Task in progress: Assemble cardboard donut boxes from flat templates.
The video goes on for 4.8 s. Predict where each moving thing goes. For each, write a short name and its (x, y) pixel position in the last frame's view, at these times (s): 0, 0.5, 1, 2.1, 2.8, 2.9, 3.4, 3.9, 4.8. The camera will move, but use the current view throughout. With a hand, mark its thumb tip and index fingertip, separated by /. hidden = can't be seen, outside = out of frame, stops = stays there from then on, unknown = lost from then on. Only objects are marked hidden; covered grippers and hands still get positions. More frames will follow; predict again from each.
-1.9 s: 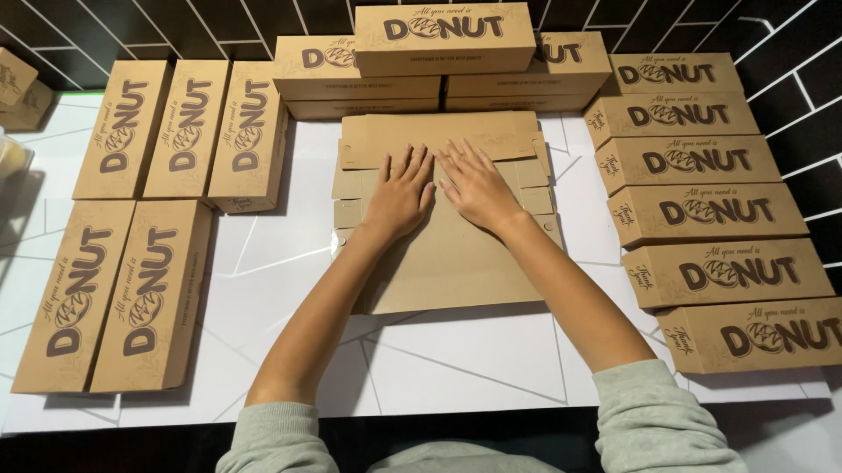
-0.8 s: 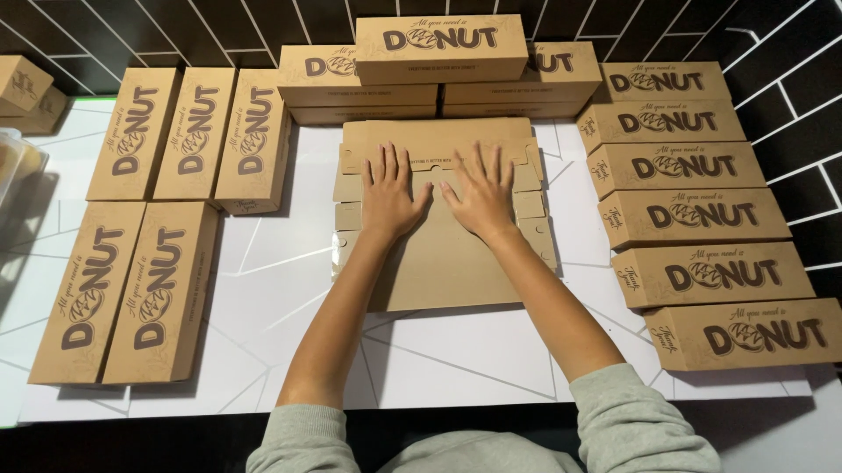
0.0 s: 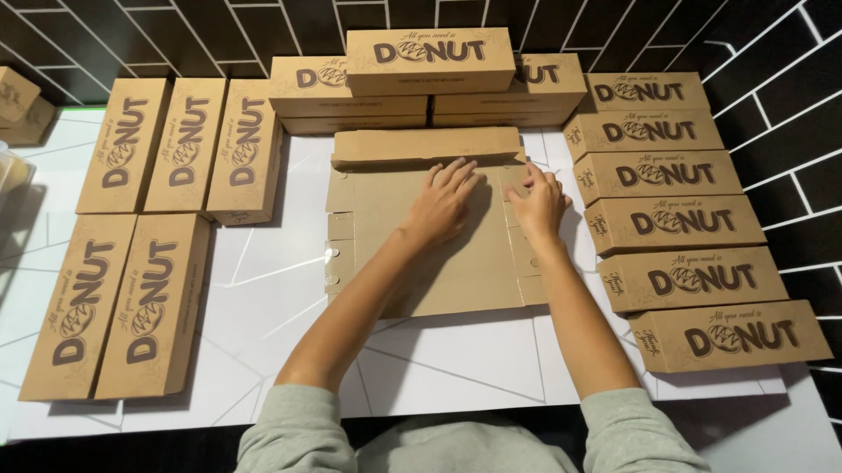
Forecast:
brown cardboard donut box template: (433, 226) (435, 232) (436, 233) (441, 239) (440, 238) (437, 239) (437, 237) (438, 224) (418, 215)
left hand: (464, 208)/(478, 180) (482, 199)/(484, 158) (485, 198)/(488, 170) (349, 212)/(332, 203) (374, 184)/(359, 173) (369, 180)/(356, 174) (353, 171)/(342, 175) (413, 205)/(381, 178) (467, 248)/(463, 213)
right hand: (506, 188)/(527, 166) (510, 186)/(514, 179) (490, 195)/(492, 172) (491, 199)/(489, 174) (490, 200)/(488, 176) (490, 200)/(488, 175) (489, 199)/(487, 176) (481, 190)/(483, 163) (516, 224)/(530, 201)

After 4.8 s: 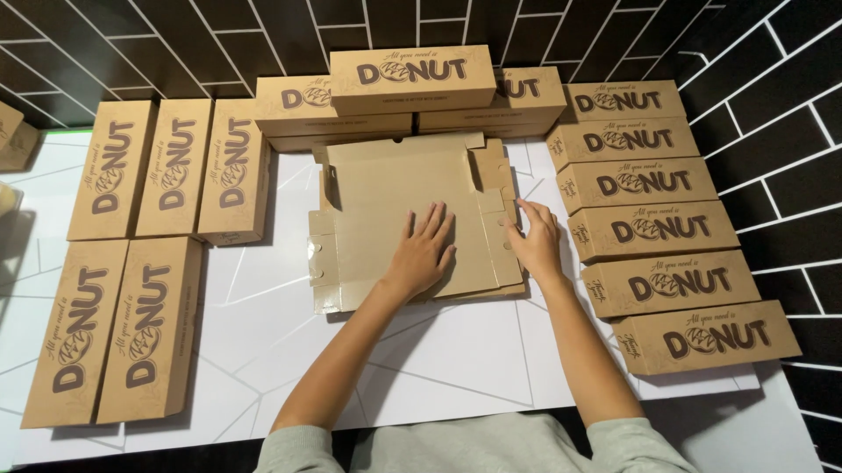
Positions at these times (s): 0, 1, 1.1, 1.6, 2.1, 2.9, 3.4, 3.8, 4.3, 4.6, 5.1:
brown cardboard donut box template: (408, 217) (412, 219) (420, 216) (422, 213) (422, 217) (425, 216) (426, 217) (427, 218) (427, 220) (425, 206) (427, 202)
left hand: (457, 248)/(451, 213) (478, 255)/(475, 222) (481, 256)/(478, 223) (484, 254)/(475, 221) (462, 250)/(454, 223) (414, 275)/(380, 236) (427, 276)/(390, 235) (343, 292)/(325, 284) (371, 300)/(371, 293) (355, 259)/(343, 254) (378, 273)/(362, 258)
right hand: (504, 222)/(518, 199) (476, 256)/(479, 230) (481, 265)/(482, 239) (489, 257)/(482, 231) (485, 250)/(480, 225) (486, 251)/(480, 226) (489, 252)/(483, 228) (520, 274)/(537, 270) (498, 290)/(500, 284) (499, 246)/(500, 244) (503, 235)/(506, 245)

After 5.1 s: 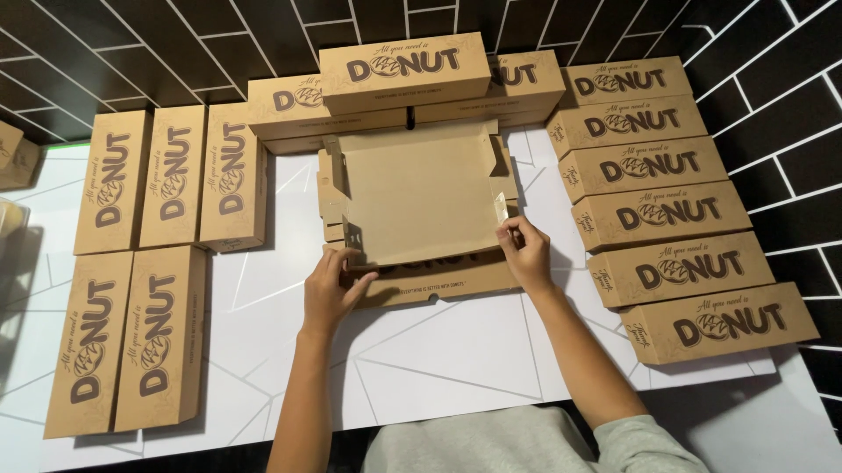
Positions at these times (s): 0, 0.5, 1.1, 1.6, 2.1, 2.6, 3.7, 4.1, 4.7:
left hand: (373, 269)/(357, 255) (465, 261)/(467, 244) (490, 246)/(499, 224) (494, 244)/(503, 225) (320, 231)/(321, 226) (331, 243)/(337, 249) (325, 244)/(336, 247) (335, 244)/(336, 243) (322, 208)/(313, 221)
right hand: (499, 224)/(503, 234) (496, 223)/(493, 227) (515, 219)/(516, 215) (510, 221)/(511, 221) (429, 251)/(429, 246) (354, 259)/(338, 237) (353, 260)/(334, 234) (352, 261)/(331, 233) (499, 180)/(498, 174)

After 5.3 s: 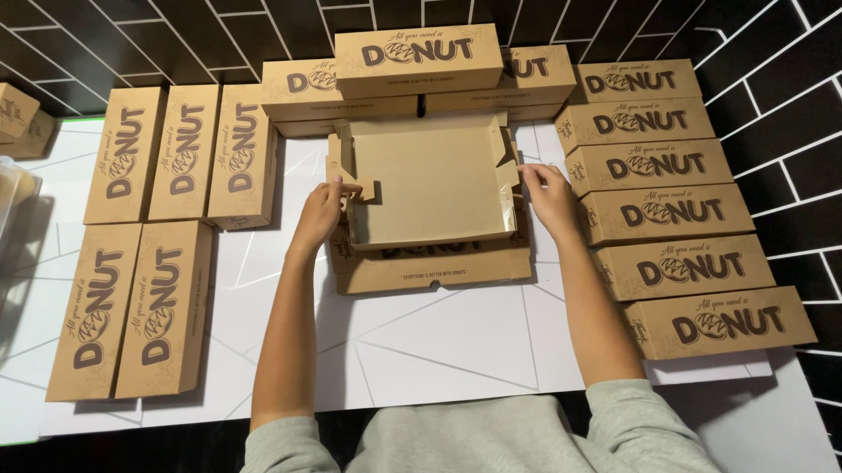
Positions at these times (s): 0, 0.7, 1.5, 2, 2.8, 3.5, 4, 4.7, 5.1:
brown cardboard donut box template: (426, 183) (426, 180) (430, 183) (434, 173) (437, 191) (434, 180) (425, 171) (399, 186) (396, 182)
left hand: (341, 171)/(357, 188) (367, 174)/(342, 173) (354, 193)/(354, 175) (351, 188)/(356, 171) (374, 171)/(363, 164) (371, 176)/(365, 190) (359, 175)/(361, 178) (479, 200)/(476, 184) (472, 197)/(472, 183)
right hand: (526, 169)/(519, 170) (486, 155)/(510, 153) (509, 157)/(511, 150) (511, 160)/(516, 163) (492, 159)/(512, 162) (496, 174)/(499, 181) (493, 172)/(499, 168) (468, 183)/(471, 182) (478, 181)/(482, 176)

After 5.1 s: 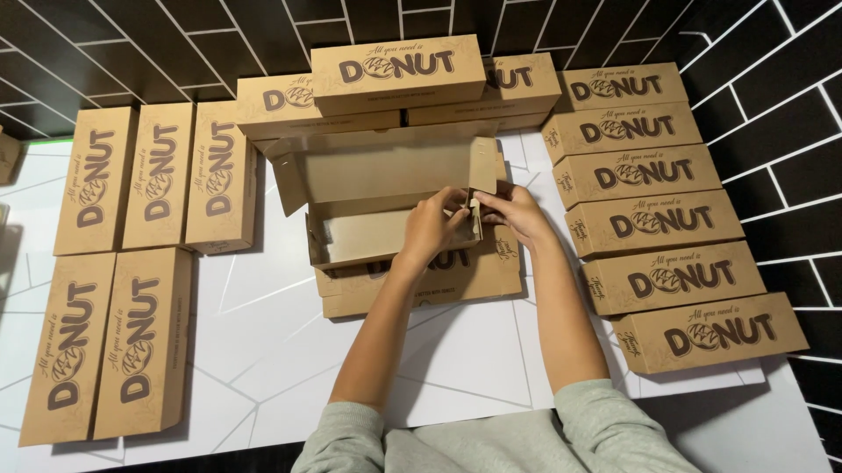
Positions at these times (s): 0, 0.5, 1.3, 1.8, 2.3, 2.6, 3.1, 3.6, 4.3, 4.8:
brown cardboard donut box template: (387, 197) (387, 198) (390, 198) (392, 196) (390, 197) (389, 198) (388, 200) (397, 198) (423, 181) (431, 181)
left hand: (465, 211)/(466, 196) (466, 215)/(464, 201) (471, 219)/(467, 209) (467, 220)/(466, 208) (471, 213)/(465, 205) (461, 209)/(460, 205) (467, 214)/(466, 209) (469, 222)/(472, 209) (341, 207)/(339, 210) (348, 209)/(346, 217)
right hand: (472, 195)/(475, 188) (475, 197)/(479, 190) (478, 196)/(481, 188) (477, 196)/(481, 188) (470, 201)/(475, 187) (470, 197)/(478, 183) (472, 194)/(481, 185) (466, 196)/(475, 198) (508, 173)/(528, 145) (368, 214)/(351, 199)

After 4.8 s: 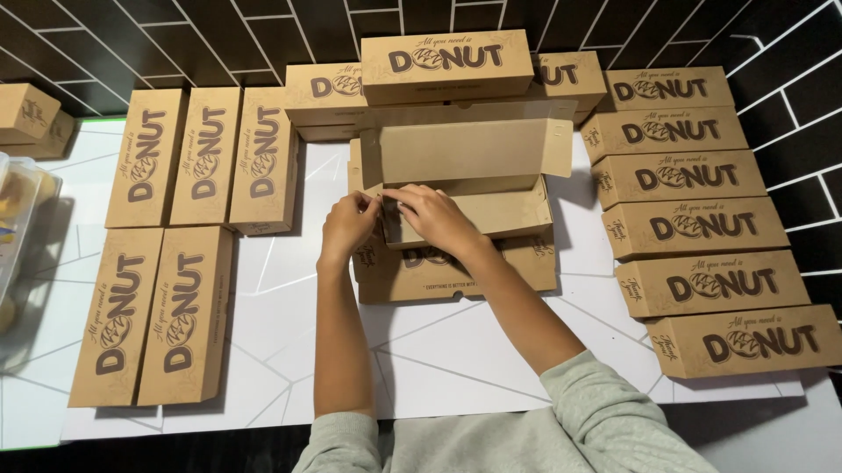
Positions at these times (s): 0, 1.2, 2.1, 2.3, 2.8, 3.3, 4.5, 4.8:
brown cardboard donut box template: (463, 177) (453, 186) (391, 171) (389, 167) (389, 168) (389, 171) (399, 176) (444, 193)
left hand: (379, 201)/(375, 209) (366, 189)/(344, 183) (457, 207)/(449, 200) (451, 201)/(447, 201) (459, 205)/(452, 203) (459, 206)/(456, 204) (470, 214)/(472, 198) (376, 184)/(339, 148)
right hand: (400, 207)/(383, 192) (538, 154)/(565, 135) (478, 196)/(481, 190) (476, 204)/(480, 197) (480, 205)/(481, 197) (474, 220)/(472, 203) (474, 206)/(491, 202) (542, 182)/(550, 180)

